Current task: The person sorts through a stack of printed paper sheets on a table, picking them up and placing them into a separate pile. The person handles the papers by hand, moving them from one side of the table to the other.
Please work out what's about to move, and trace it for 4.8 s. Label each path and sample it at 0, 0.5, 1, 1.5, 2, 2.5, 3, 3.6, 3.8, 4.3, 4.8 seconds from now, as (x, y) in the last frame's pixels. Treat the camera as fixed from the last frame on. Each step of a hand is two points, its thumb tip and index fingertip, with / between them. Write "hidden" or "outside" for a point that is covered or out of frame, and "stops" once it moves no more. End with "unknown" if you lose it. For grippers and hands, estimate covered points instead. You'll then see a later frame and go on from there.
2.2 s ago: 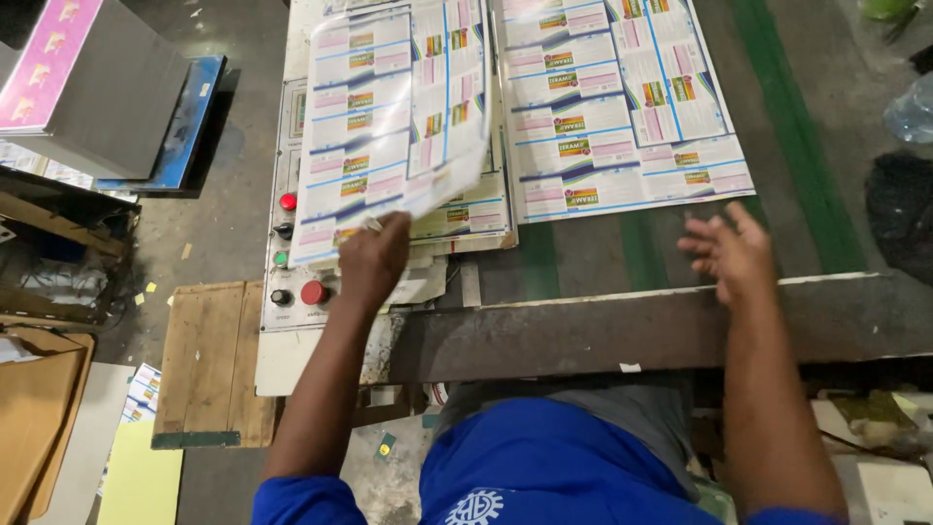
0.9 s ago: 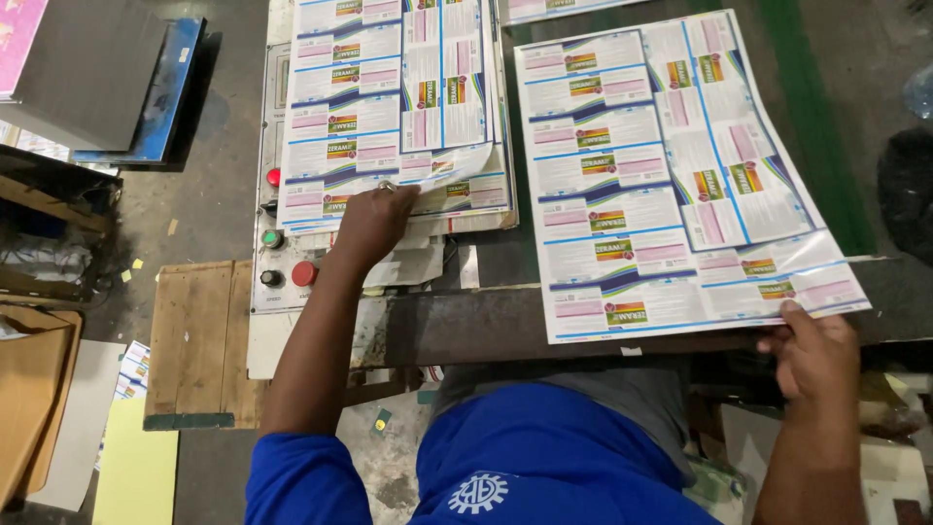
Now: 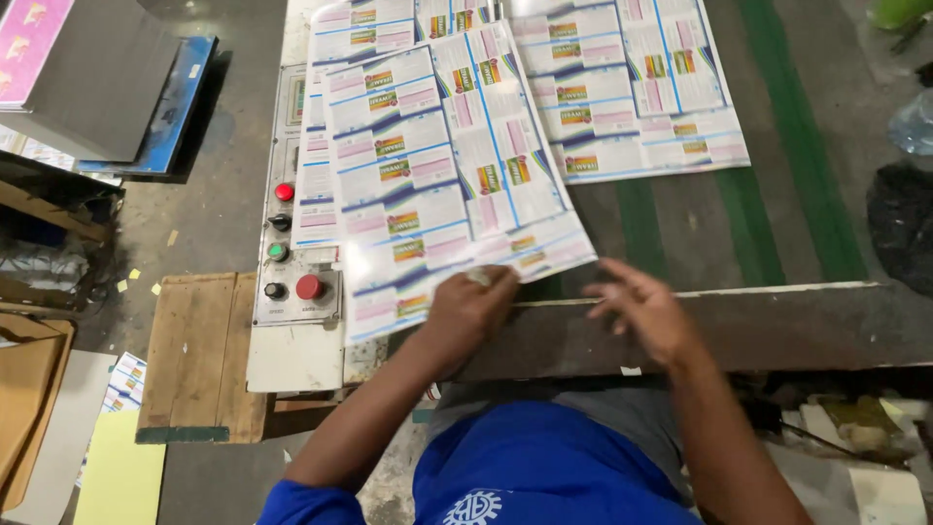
printed paper sheet: (445, 178) (562, 204) (650, 189) (622, 123) (649, 63) (649, 63) (649, 63) hidden hidden hidden hidden
printed paper sheet: (357, 36) (357, 36) (395, 125) (395, 127) (473, 192) (562, 188) (654, 187) (625, 109) (635, 77) stops
printed paper sheet: hidden hidden hidden hidden (351, 106) (351, 106) (401, 122) (407, 126) (433, 143) (507, 191) (653, 203)
left hand: (507, 298)/(512, 278) (477, 248)/(471, 226) (428, 222)/(433, 211) (427, 219)/(425, 218) (555, 316)/(560, 293) (449, 229)/(447, 211) (420, 215)/(424, 204) (416, 228)/(416, 222) (458, 280)/(459, 259) (518, 282)/(516, 270) (446, 233)/(439, 205)
right hand: (611, 291)/(603, 264) (705, 291)/(702, 281) (776, 314)/(772, 301) (734, 215)/(729, 206) (588, 305)/(576, 293) (702, 291)/(695, 278) (784, 322)/(778, 311) (722, 212)/(714, 203) (653, 263)/(651, 243) (634, 292)/(624, 286) (787, 332)/(780, 317)

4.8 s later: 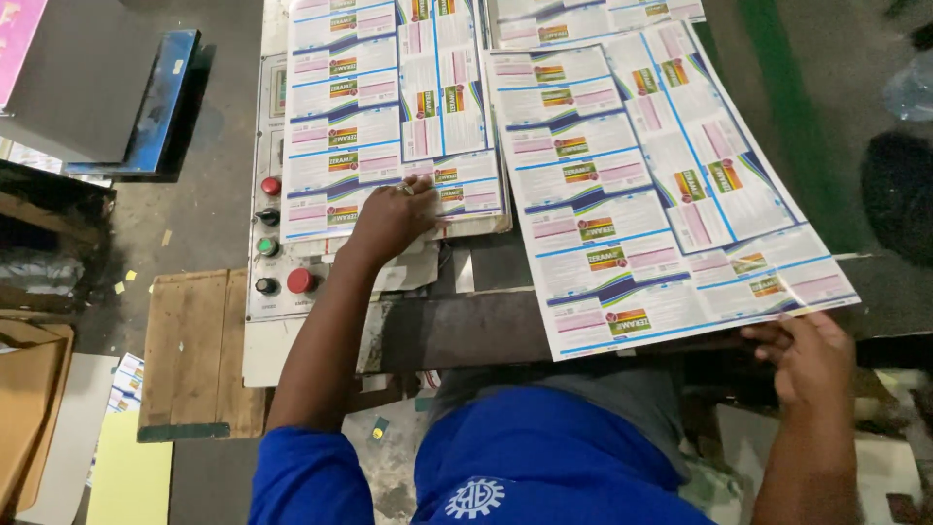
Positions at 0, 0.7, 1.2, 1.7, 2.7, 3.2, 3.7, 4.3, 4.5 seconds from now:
printed paper sheet: (649, 190) (622, 111) (630, 38) (630, 38) hidden hidden hidden hidden hidden
printed paper sheet: (391, 114) (386, 111) (378, 108) (514, 170) (622, 108) (663, 32) (663, 32) (663, 32) hidden
printed paper sheet: hidden hidden hidden (339, 114) (390, 110) (422, 120) (575, 179) (649, 166) (633, 125)
printed paper sheet: hidden hidden hidden hidden hidden hidden (367, 128) (395, 115) (396, 118)
left hand: (438, 223)/(431, 194) (421, 197)/(418, 195) (417, 187)/(420, 179) (505, 257)/(509, 239) (421, 201)/(415, 201) (463, 219)/(470, 208) (491, 251)/(490, 246) (426, 224)/(431, 221) (435, 223)/(427, 226)
right hand: (781, 316)/(775, 301) (711, 203)/(702, 196) (607, 255)/(599, 235) (636, 260)/(629, 255) (709, 180)/(703, 173) (599, 256)/(594, 234) (693, 266)/(694, 255) (752, 278)/(751, 266) (719, 214)/(712, 206)

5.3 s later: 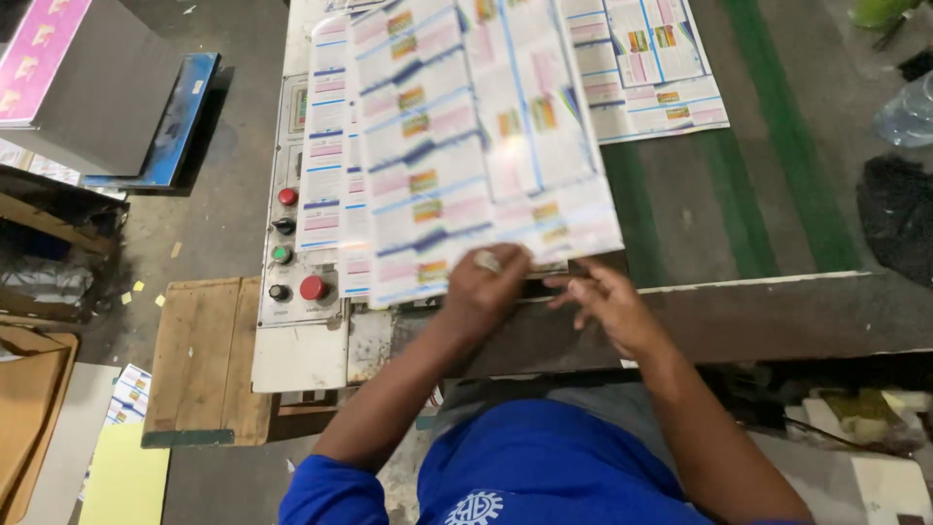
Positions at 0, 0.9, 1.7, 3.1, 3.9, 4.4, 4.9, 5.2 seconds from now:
printed paper sheet: (478, 146) (676, 198) (612, 109) outside hidden hidden hidden hidden
printed paper sheet: hidden (436, 157) (360, 105) (571, 94) (566, 28) outside stops
printed paper sheet: hidden hidden hidden (382, 116) (382, 121) (392, 117) (554, 136) (612, 122)
left hand: (526, 270)/(527, 255) (474, 308)/(453, 223) (376, 235)/(377, 220) (461, 247)/(424, 194) (439, 251)/(424, 230) (469, 221)/(471, 207) (455, 237)/(425, 195) (435, 250)/(419, 214)
right hand: (579, 283)/(568, 259) (794, 313)/(790, 301) (704, 199)/(698, 191) (693, 225)/(692, 217) (663, 125)/(660, 124) (567, 231)/(558, 219) (675, 233)/(674, 229) (715, 231)/(717, 224)

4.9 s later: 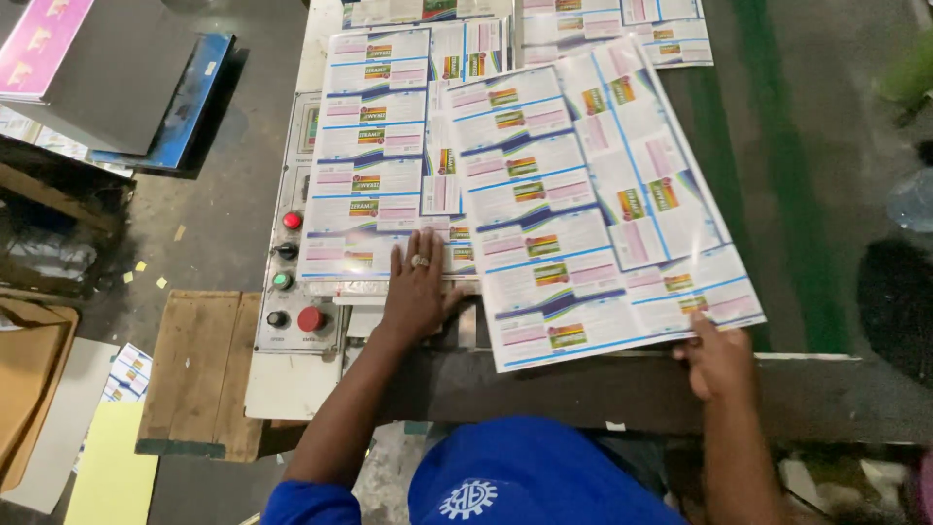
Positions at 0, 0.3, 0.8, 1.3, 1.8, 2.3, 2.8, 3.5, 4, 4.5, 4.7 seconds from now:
printed paper sheet: (590, 207) (654, 203) (628, 116) (620, 45) (620, 45) hidden hidden hidden hidden hidden hidden
printed paper sheet: (394, 149) (394, 149) (420, 168) (462, 185) (619, 203) (636, 175) (624, 96) (624, 96) hidden hidden hidden
printed paper sheet: hidden hidden hidden (319, 147) (319, 147) (417, 161) (426, 173) (615, 204) (629, 202) (626, 127) (613, 86)
printed paper sheet: hidden hidden hidden hidden hidden hidden hidden (400, 159) (405, 168) (414, 178) (433, 198)
left hand: (470, 291)/(444, 243) (447, 295)/(434, 257) (431, 285)/(438, 274) (526, 316)/(531, 292) (480, 309)/(450, 257) (431, 277)/(434, 268) (462, 298)/(470, 281) (470, 301)/(439, 255) (417, 269)/(420, 261) (428, 295)/(432, 282) (469, 319)/(473, 302)
right hand: (696, 313)/(695, 307) (737, 317)/(739, 308) (697, 201)/(693, 196) (552, 308)/(548, 283) (727, 316)/(729, 308) (724, 286)/(723, 281) (653, 263)/(656, 249) (702, 313)/(701, 307) (724, 337)/(725, 327) (697, 241)/(698, 233) (628, 299)/(627, 280)

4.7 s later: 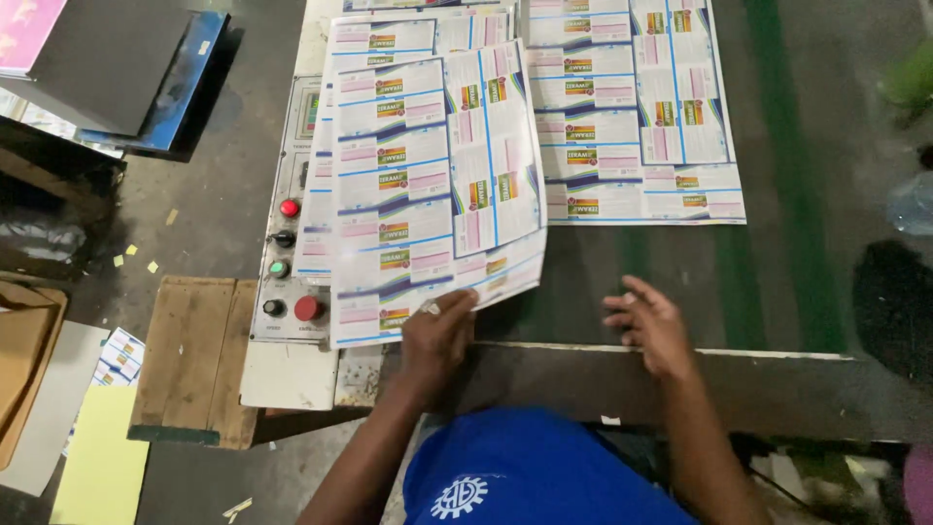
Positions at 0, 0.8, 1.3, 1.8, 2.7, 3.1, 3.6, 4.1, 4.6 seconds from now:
printed paper sheet: (434, 193) (647, 219) (651, 207) (629, 62) (629, 62) (629, 62) hidden hidden hidden
printed paper sheet: hidden (409, 152) (419, 152) (428, 180) (652, 228) (660, 230) (648, 159) (675, 135) (675, 135)
printed paper sheet: hidden hidden hidden hidden (415, 156) (419, 160) (427, 171) (502, 223) (651, 240)
left hand: (468, 315)/(473, 298) (465, 305)/(432, 244) (424, 270)/(428, 259) (437, 296)/(442, 283) (461, 306)/(427, 254) (433, 278)/(431, 262) (422, 287)/(424, 278) (572, 359)/(568, 332) (452, 293)/(440, 248)
right hand: (628, 297)/(628, 278) (739, 341)/(742, 329) (712, 335)/(710, 324) (675, 283)/(681, 269) (732, 344)/(731, 336) (723, 357)/(720, 344) (701, 285)/(710, 270) (587, 325)/(578, 324) (744, 354)/(743, 345)

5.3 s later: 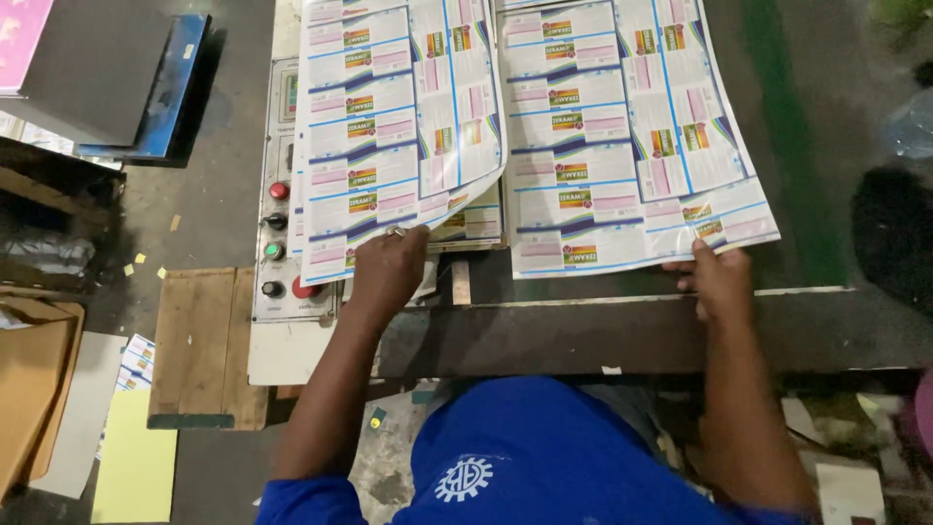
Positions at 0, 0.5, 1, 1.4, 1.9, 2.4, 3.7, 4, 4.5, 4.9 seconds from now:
printed paper sheet: (630, 139) (621, 59) (621, 59) (621, 59) hidden hidden hidden hidden hidden hidden
printed paper sheet: (401, 131) (440, 172) (542, 192) (643, 189) (627, 153) (618, 85) (618, 85) hidden hidden hidden
printed paper sheet: hidden (318, 108) (318, 108) (318, 108) (374, 122) (370, 151) (656, 190) (663, 190) (624, 146) (615, 70)
left hand: (418, 241)/(421, 237) (504, 300)/(508, 282) (459, 255)/(454, 229) (422, 252)/(420, 224) (412, 239)/(409, 238) (439, 285)/(436, 273) (445, 251)/(425, 216) (427, 237)/(432, 212) (427, 252)/(434, 237) (424, 255)/(432, 240)
right hand: (694, 241)/(690, 233) (593, 287)/(589, 264) (675, 279)/(672, 277) (757, 303)/(754, 296) (712, 272)/(705, 265) (674, 244)/(689, 226) (793, 314)/(789, 307) (788, 320)/(782, 312) (708, 273)/(702, 267) (689, 171)/(681, 172)

